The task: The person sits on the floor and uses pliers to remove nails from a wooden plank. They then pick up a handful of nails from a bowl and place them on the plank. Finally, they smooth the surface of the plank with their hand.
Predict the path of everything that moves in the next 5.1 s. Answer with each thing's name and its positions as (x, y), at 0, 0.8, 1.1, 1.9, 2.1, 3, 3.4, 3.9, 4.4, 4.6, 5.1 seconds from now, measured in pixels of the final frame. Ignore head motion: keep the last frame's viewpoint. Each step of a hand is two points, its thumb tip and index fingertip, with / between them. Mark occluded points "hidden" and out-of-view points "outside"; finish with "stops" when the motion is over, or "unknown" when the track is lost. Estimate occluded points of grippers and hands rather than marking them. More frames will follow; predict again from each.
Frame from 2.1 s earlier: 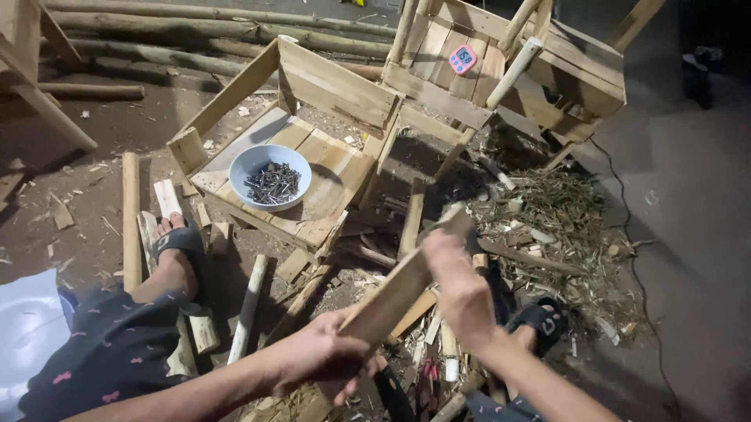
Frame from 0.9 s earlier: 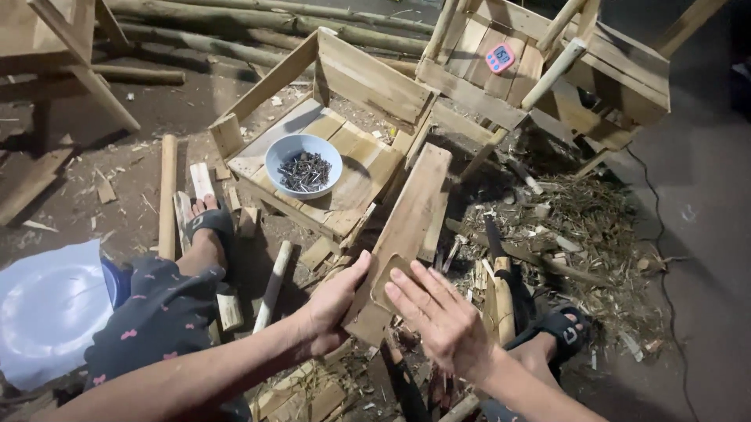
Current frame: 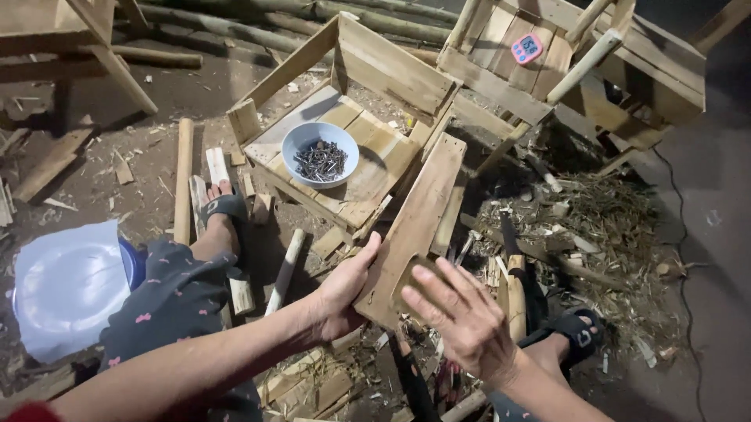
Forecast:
flat wooden plank: (414, 232) (397, 225) (398, 230) (405, 248) (411, 248) (427, 266) (426, 286) (422, 297) (420, 302) stops
piece of sandpaper: (420, 284) (422, 285) (432, 273) (442, 267) (445, 264) (465, 241) (488, 221) (487, 218) (488, 225) (495, 230) (490, 239)
left hand: (374, 235)/(406, 259) (373, 234)/(402, 250) (371, 236)/(402, 255) (387, 256)/(406, 273) (391, 256)/(410, 276) (403, 324)/(414, 272) (397, 341)/(416, 297) (393, 347)/(417, 303) (392, 350)/(417, 309) (394, 353)/(415, 305) (395, 349)/(414, 303)
right hand: (438, 301)/(409, 289) (439, 305)/(398, 293) (455, 290)/(422, 273) (462, 298)/(437, 262) (461, 296)/(439, 261) (481, 265)/(458, 244) (492, 248)/(481, 222) (498, 254)/(478, 224) (494, 262)/(474, 233) (490, 242)/(476, 228) (503, 262)/(484, 232)

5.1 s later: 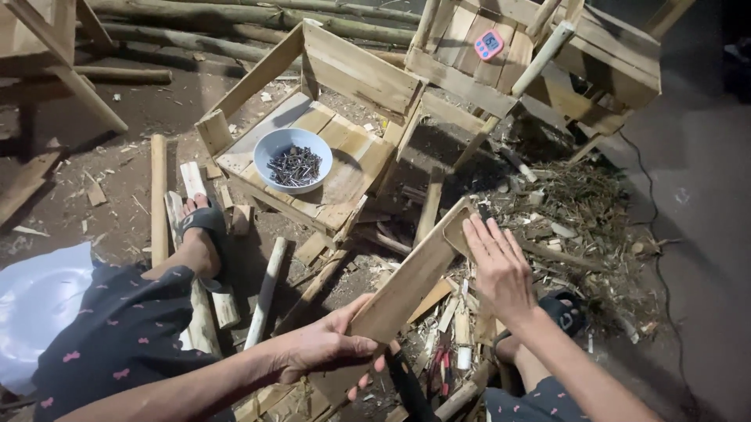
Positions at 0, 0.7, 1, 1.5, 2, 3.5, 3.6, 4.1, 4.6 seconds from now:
flat wooden plank: (397, 299) (394, 296) (397, 297) (405, 330) (410, 362) (437, 365) (427, 350) (438, 297) (438, 306)
piece of sandpaper: (464, 232) (426, 267) (426, 271) (496, 252) (496, 272) (562, 277) (575, 281) (482, 268) (485, 265)
left hand: (374, 347)/(393, 300) (373, 344)/(391, 292) (377, 346)/(392, 293) (382, 395)/(401, 327) (374, 394)/(405, 386) (377, 381)/(430, 378) (374, 352)/(424, 335) (403, 301)/(431, 288) (408, 309)/(432, 282)
right hand: (478, 253)/(457, 226) (453, 272)/(430, 255) (450, 278)/(430, 263) (500, 279)/(492, 240) (495, 287)/(488, 266) (554, 290)/(553, 282) (561, 298)/(558, 283) (493, 303)/(472, 273) (489, 290)/(482, 263)

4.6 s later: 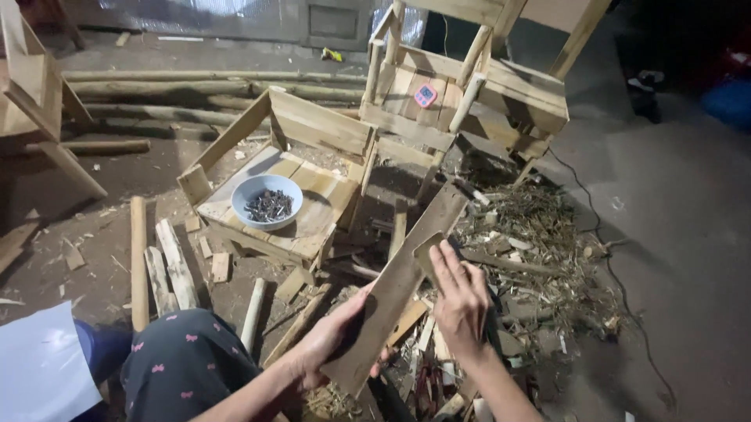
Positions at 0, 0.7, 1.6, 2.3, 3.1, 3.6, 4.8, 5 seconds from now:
flat wooden plank: (393, 288) (384, 287) (381, 300) (385, 268) (386, 255) (373, 263) (403, 315) (406, 314)
piece of sandpaper: (432, 257) (423, 254) (429, 255) (372, 299) (379, 309) (362, 310) (445, 272) (463, 257)
left hand: (365, 288)/(389, 274) (356, 290)/(381, 278) (356, 300)/(377, 290) (366, 310)/(373, 281) (357, 312)/(367, 277) (335, 314)/(349, 288) (377, 359)/(386, 312) (375, 369)/(393, 314)
right hand: (440, 279)/(428, 255) (426, 294)/(420, 259) (441, 273)/(428, 250) (370, 327)/(366, 305) (379, 336)/(380, 297) (351, 343)/(367, 313) (447, 296)/(436, 275) (455, 285)/(436, 262)

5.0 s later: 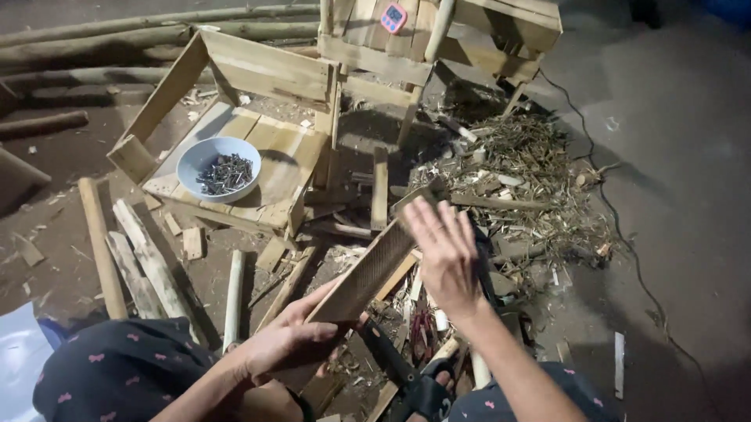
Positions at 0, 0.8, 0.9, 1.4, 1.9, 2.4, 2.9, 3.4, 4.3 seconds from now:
flat wooden plank: (364, 275) (373, 259) (369, 263) (368, 267) (350, 266) (365, 255) (359, 252) (362, 258) (367, 306)
piece of sandpaper: (420, 209) (435, 203) (400, 229) (459, 197) (397, 228) (348, 285) (336, 297) (344, 287) (427, 211)
left hand: (331, 337)/(353, 276) (315, 334)/(350, 282) (313, 336)/(349, 282) (331, 324)/(350, 278) (333, 275)/(352, 263) (354, 266)/(364, 256) (351, 274)/(354, 250) (352, 272)/(358, 253) (357, 325)/(367, 295)
right hand: (411, 240)/(392, 217) (431, 230)/(417, 205) (408, 232)/(398, 215) (454, 228)/(453, 194) (406, 252)/(393, 231) (368, 313)/(342, 288) (368, 321)/(341, 286) (361, 317)/(338, 295) (441, 238)/(420, 211)

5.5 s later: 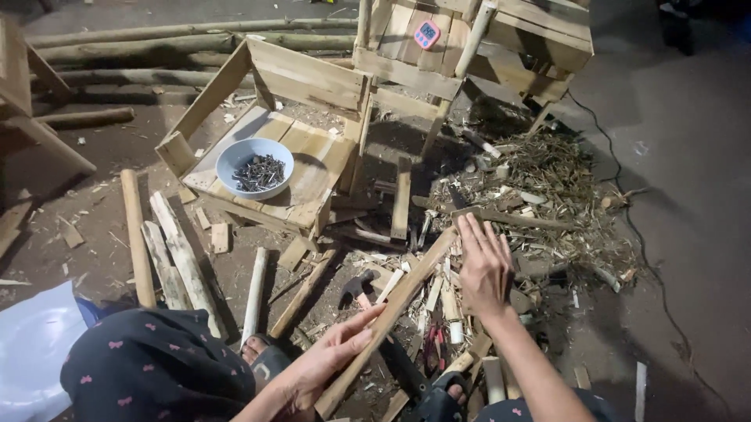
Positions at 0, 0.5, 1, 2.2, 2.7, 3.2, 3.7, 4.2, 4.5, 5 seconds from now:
flat wooden plank: (385, 319) (385, 320) (376, 297) (378, 302) (373, 303) (375, 292) (367, 300) (368, 298) (369, 301) (374, 315)
piece of sandpaper: (467, 220) (476, 221) (448, 223) (414, 260) (417, 245) (387, 258) (380, 268) (385, 261) (409, 235) (422, 232)
left hand: (373, 330)/(387, 303) (370, 335)/(380, 300) (366, 327)/(370, 286) (356, 306)/(374, 270) (346, 303)/(370, 271) (350, 299)/(375, 295) (356, 302)/(368, 290) (358, 305)/(368, 281) (359, 313)/(369, 290) (366, 331)/(378, 303)
right hand: (464, 243)/(452, 218) (470, 236)/(462, 219) (453, 247)/(443, 226) (418, 284)/(405, 265) (418, 266)/(407, 246) (406, 286)/(377, 267) (397, 297)/(370, 277) (393, 291)/(369, 270) (422, 262)/(402, 237) (436, 254)/(416, 231)

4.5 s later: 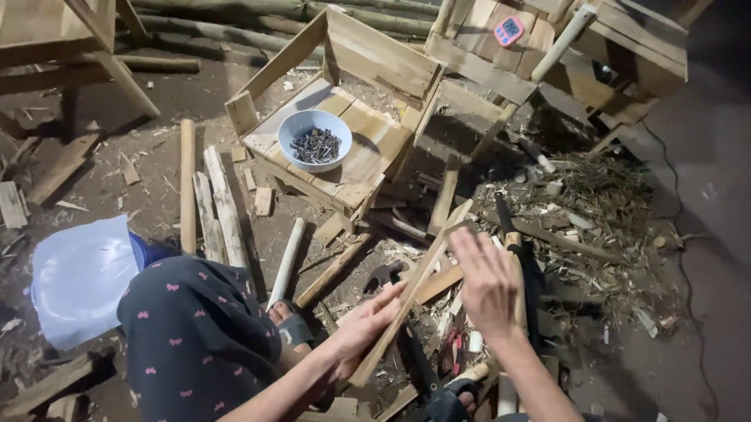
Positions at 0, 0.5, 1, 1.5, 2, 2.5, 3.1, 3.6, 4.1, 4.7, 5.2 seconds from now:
flat wooden plank: (411, 293) (415, 308) (416, 309) (399, 293) (399, 297) (397, 289) (392, 277) (391, 276) (390, 273) (389, 278) (412, 307)
piece of sandpaper: (461, 236) (475, 234) (466, 247) (415, 270) (426, 264) (413, 275) (380, 308) (381, 319) (375, 320) (391, 298) (474, 225)
left hand: (402, 303)/(409, 282) (407, 322)/(417, 296) (404, 325)/(414, 297) (392, 308)/(399, 278) (392, 307)/(397, 278) (392, 306)/(399, 273) (390, 293)/(392, 263) (388, 293)/(390, 262) (387, 291)/(387, 260) (387, 290)/(387, 259) (405, 319)/(411, 285)
right hand: (469, 265)/(454, 236) (486, 259)/(470, 233) (479, 262)/(471, 236) (432, 295)/(414, 271) (434, 286)/(419, 265) (435, 290)/(417, 268) (400, 321)/(380, 308) (398, 326)/(380, 315) (390, 328)/(378, 315) (410, 315)/(389, 297) (483, 258)/(469, 230)

